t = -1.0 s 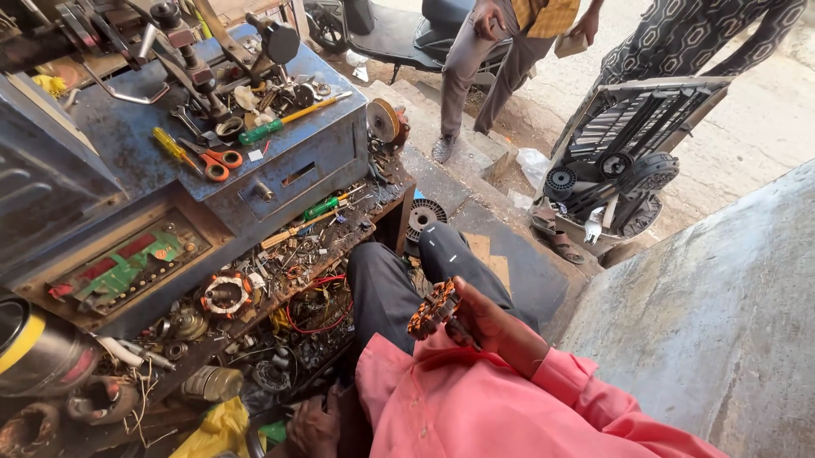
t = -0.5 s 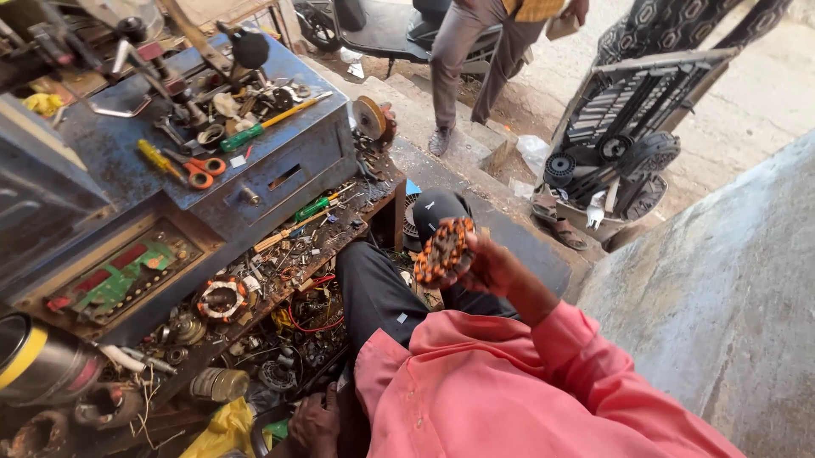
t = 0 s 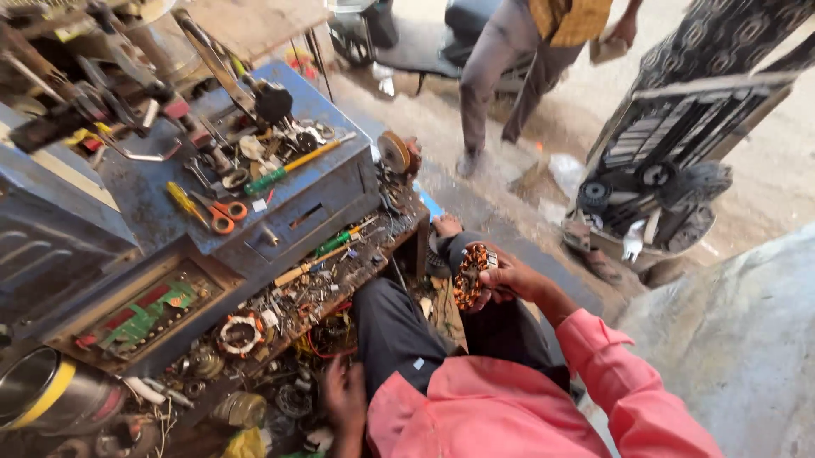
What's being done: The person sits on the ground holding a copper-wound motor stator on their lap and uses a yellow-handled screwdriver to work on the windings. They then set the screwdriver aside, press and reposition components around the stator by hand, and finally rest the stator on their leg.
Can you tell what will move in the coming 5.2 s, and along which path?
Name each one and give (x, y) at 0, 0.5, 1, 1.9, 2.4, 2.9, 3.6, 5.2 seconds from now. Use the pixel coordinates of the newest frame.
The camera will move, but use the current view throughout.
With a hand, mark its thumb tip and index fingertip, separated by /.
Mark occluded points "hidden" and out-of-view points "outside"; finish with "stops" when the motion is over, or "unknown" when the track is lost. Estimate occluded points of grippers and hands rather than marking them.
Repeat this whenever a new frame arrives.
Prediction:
copper-wound motor stator: (474, 276) (505, 270) (522, 250) (500, 271) (504, 284) (497, 280) (510, 280) (506, 265)
left hand: (360, 349)/(335, 334) (526, 306)/(491, 231) (544, 287)/(508, 211) (529, 296)/(493, 228) (528, 319)/(493, 258) (521, 304)/(520, 289) (442, 304)/(436, 292) unknown
right hand: (478, 273)/(462, 240) (506, 266)/(473, 242) (552, 251)/(546, 219) (505, 279)/(508, 250) (538, 286)/(527, 277) (541, 311)/(541, 295) (562, 297)/(560, 280) (522, 306)/(529, 279)

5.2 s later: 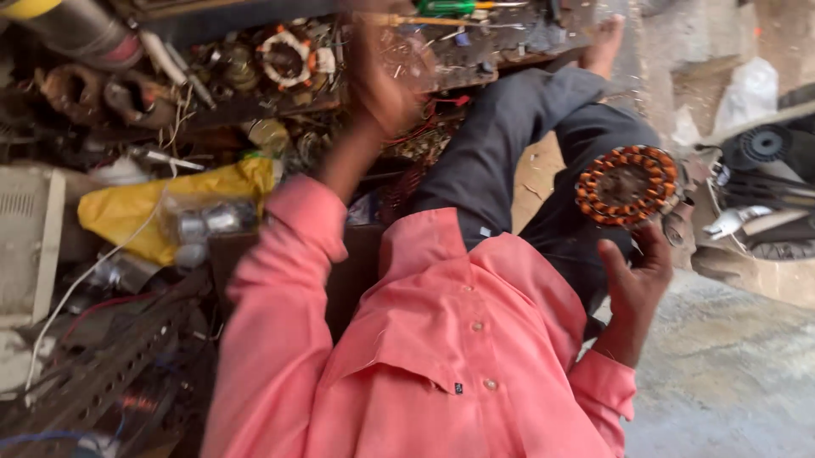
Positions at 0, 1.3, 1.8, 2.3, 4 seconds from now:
copper-wound motor stator: (627, 186) (641, 185) (640, 187) (637, 192) (637, 201)
right hand: (603, 239)/(635, 217) (610, 219)/(643, 207) (621, 220)/(641, 213) (659, 222)/(663, 195) (484, 263)/(491, 233)

